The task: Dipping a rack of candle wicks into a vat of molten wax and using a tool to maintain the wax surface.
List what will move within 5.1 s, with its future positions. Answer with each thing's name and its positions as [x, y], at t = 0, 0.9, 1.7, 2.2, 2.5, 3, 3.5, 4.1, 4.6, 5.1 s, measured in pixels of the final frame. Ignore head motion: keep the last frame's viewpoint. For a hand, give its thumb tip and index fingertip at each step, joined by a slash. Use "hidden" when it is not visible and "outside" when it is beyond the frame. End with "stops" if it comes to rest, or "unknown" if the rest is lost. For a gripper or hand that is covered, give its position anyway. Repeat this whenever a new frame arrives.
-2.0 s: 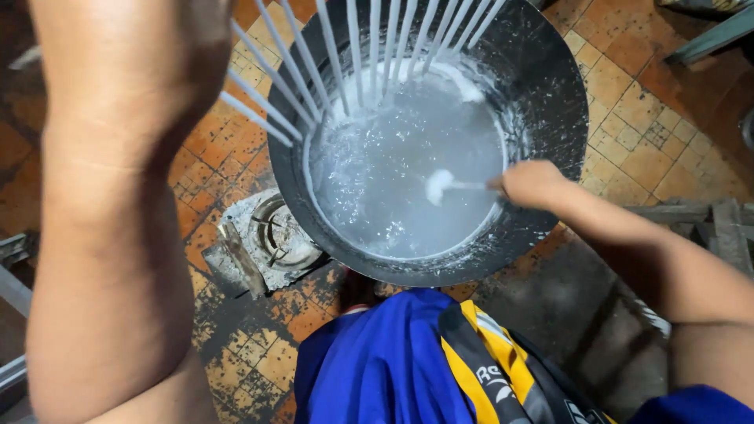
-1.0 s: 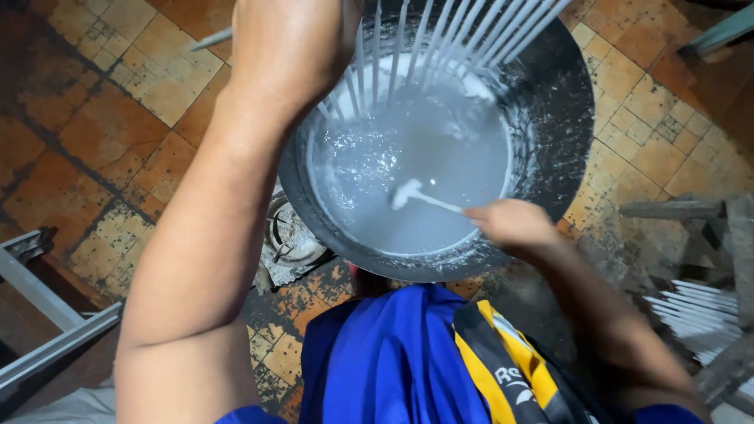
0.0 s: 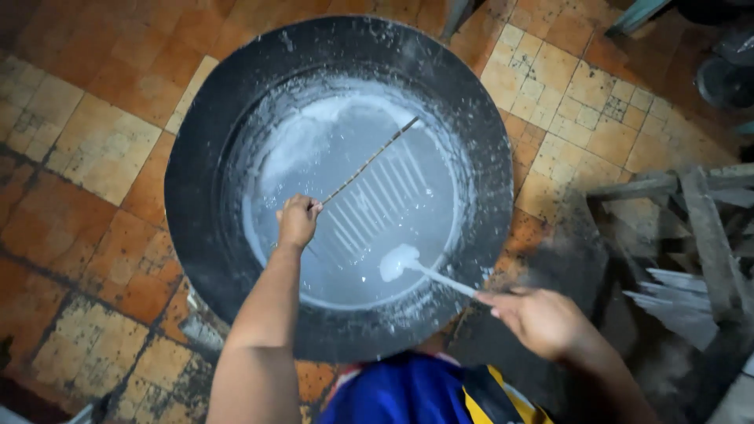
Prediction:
wax-coated metal ladle: [441, 278] [445, 259] [453, 243] [447, 212] [431, 176] [423, 172] [387, 227] [421, 233] [327, 257] [368, 248]
wooden rod with hanging candles: [351, 188] [345, 170] [221, 34] [225, 74] [224, 88] [204, 92] [199, 119] [206, 124] [215, 144] [313, 182]
left hand: [318, 205]/[318, 210] [308, 184]/[311, 193] [125, 0]/[125, 3] [97, 49]/[91, 56] [121, 93]/[108, 97] [72, 81]/[51, 87] [92, 112]/[69, 120] [99, 98]/[72, 116] [133, 128]/[127, 132] unknown
right hand: [500, 310]/[477, 292] [507, 300]/[484, 278] [508, 261]/[490, 248] [473, 208]/[475, 216] [453, 178]/[450, 182] [460, 180]/[448, 177] [417, 223]/[404, 227] [450, 231]/[441, 232] [364, 260]/[349, 261] [407, 263]/[397, 251]

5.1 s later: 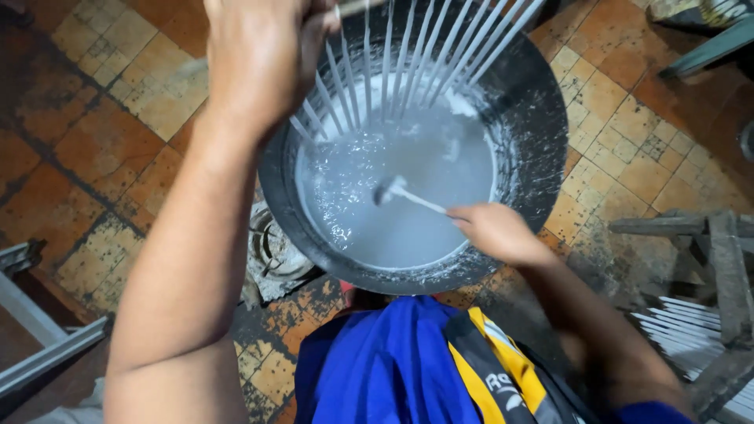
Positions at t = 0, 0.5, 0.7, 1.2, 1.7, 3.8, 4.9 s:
wax-coated metal ladle: [421, 201] [481, 239] [479, 235] [462, 209] [456, 210] [537, 198] [541, 202]
wooden rod with hanging candles: [407, 116] [433, 156] [417, 176] [387, 154] [379, 151] hidden [399, 138]
right hand: [455, 220]/[446, 210] [529, 271]/[516, 260] [527, 267]/[512, 258] [509, 244]/[493, 232] [501, 245]/[486, 236] [559, 273]/[542, 246] [569, 281]/[551, 258]

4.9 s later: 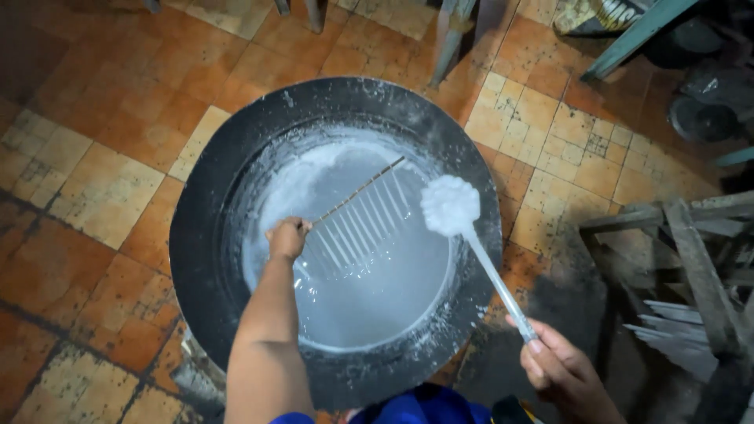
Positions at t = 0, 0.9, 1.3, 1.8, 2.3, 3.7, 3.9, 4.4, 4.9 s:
wax-coated metal ladle: [485, 261] [533, 247] [579, 156] outside [644, 1] outside outside outside outside
wooden rod with hanging candles: [342, 210] [285, 151] [194, 98] [239, 197] [293, 247] [272, 180] [268, 169] [256, 182] [282, 163]
left hand: [304, 224]/[310, 231] [217, 149]/[219, 155] [23, 55]/[33, 71] outside [64, 255]/[57, 241] [349, 281]/[326, 198] [345, 266]/[326, 196] [355, 272]/[348, 227] [323, 304]/[317, 307]
right hand: [532, 346]/[510, 319] [551, 338]/[537, 303] [611, 215]/[564, 200] outside/[609, 69] [681, 0]/[679, 100] [724, 0]/[684, 91] outside/[695, 81] outside outside

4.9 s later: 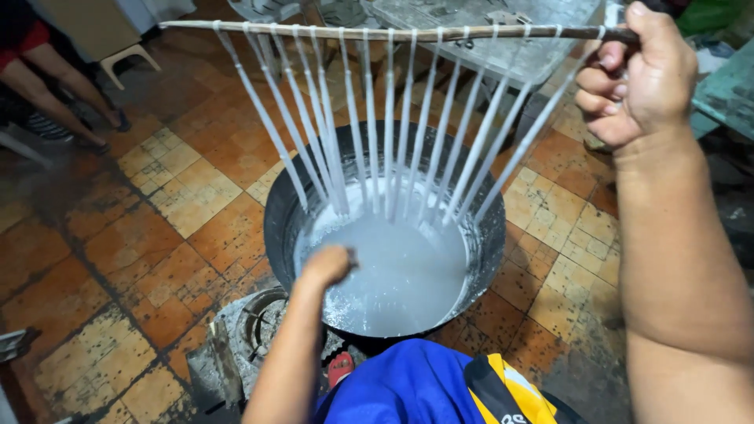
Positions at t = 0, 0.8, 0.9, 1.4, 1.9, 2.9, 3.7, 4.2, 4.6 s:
wax-coated metal ladle: [613, 12] [623, 3] [628, 1] outside [669, 14] [578, 93] outside outside outside
wooden rod with hanging candles: [391, 88] [401, 89] [402, 87] [416, 86] [440, 96] [408, 157] hidden hidden hidden
left hand: [359, 263]/[352, 269] [334, 143]/[327, 102] [337, 160]/[330, 122] [359, 233]/[362, 214] [294, 156]/[293, 159] [322, 129]/[322, 116] unknown
right hand: [629, 7]/[619, 53] [641, 10]/[634, 49] [644, 7]/[635, 48] [661, 2]/[651, 50] [689, 18]/[674, 63] [599, 97]/[585, 140] outside outside outside

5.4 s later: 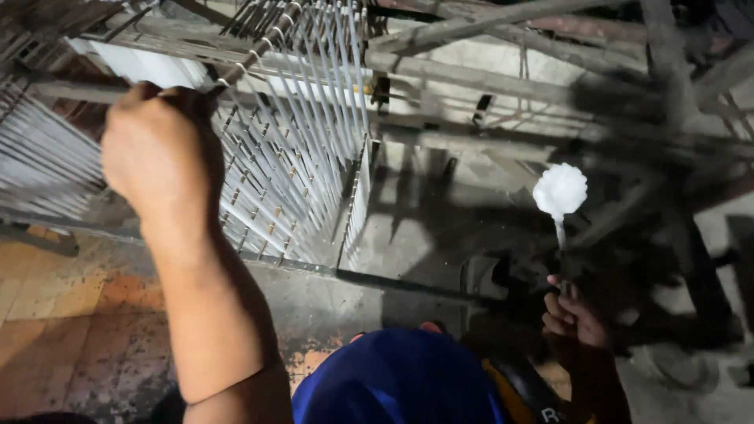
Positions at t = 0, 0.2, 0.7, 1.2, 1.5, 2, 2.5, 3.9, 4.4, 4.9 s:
wax-coated metal ladle: [561, 236] [572, 205] [561, 188] [563, 190] [565, 190] [565, 191] [555, 193] [551, 92] [397, 52] outside
wooden rod with hanging candles: [277, 100] [302, 76] [324, 103] [330, 165] [319, 174] [319, 174] [319, 174] [319, 174] hidden hidden
wooden rod with hanging candles: hidden hidden [357, 180] [357, 180] [357, 180] [345, 180] [339, 185] [387, 100] [219, 316] hidden
left hand: [184, 93]/[183, 117] [229, 85]/[209, 105] [255, 131]/[258, 148] [316, 205]/[316, 209] [323, 214]/[323, 216] [328, 223]/[328, 220] [329, 225]/[325, 227] [294, 137]/[305, 138] [27, 358]/[34, 342] unknown
right hand: [565, 296]/[552, 278] [582, 266]/[566, 244] [579, 243]/[563, 225] [575, 241]/[562, 225] [576, 242]/[562, 225] [578, 239]/[565, 222] [574, 238]/[558, 224] [565, 146]/[549, 145] [422, 76]/[409, 106] [24, 309]/[114, 340]

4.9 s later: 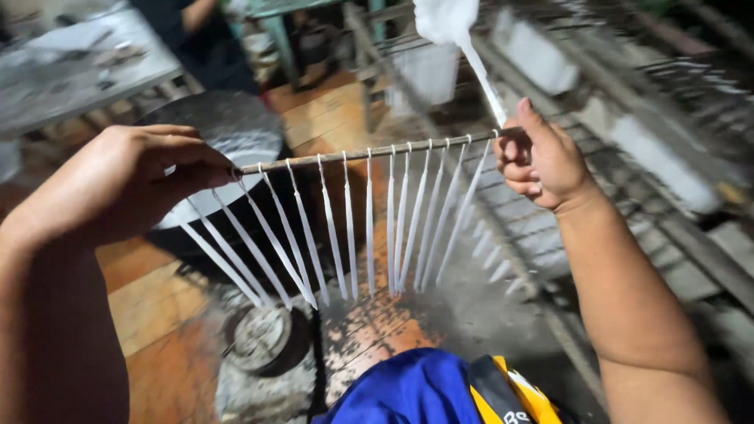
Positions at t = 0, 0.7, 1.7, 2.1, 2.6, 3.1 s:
wax-coated metal ladle: [483, 77] [309, 22] outside outside outside outside
wooden rod with hanging candles: [348, 188] [175, 129] [88, 2] outside outside outside
left hand: [226, 182]/[230, 176] [118, 152]/[111, 165] [242, 149]/[236, 137] [139, 138]/[142, 140] [83, 102]/[86, 112] [171, 171]/[177, 176]
right hand: [528, 100]/[515, 150] [335, 41]/[343, 74] outside outside outside outside

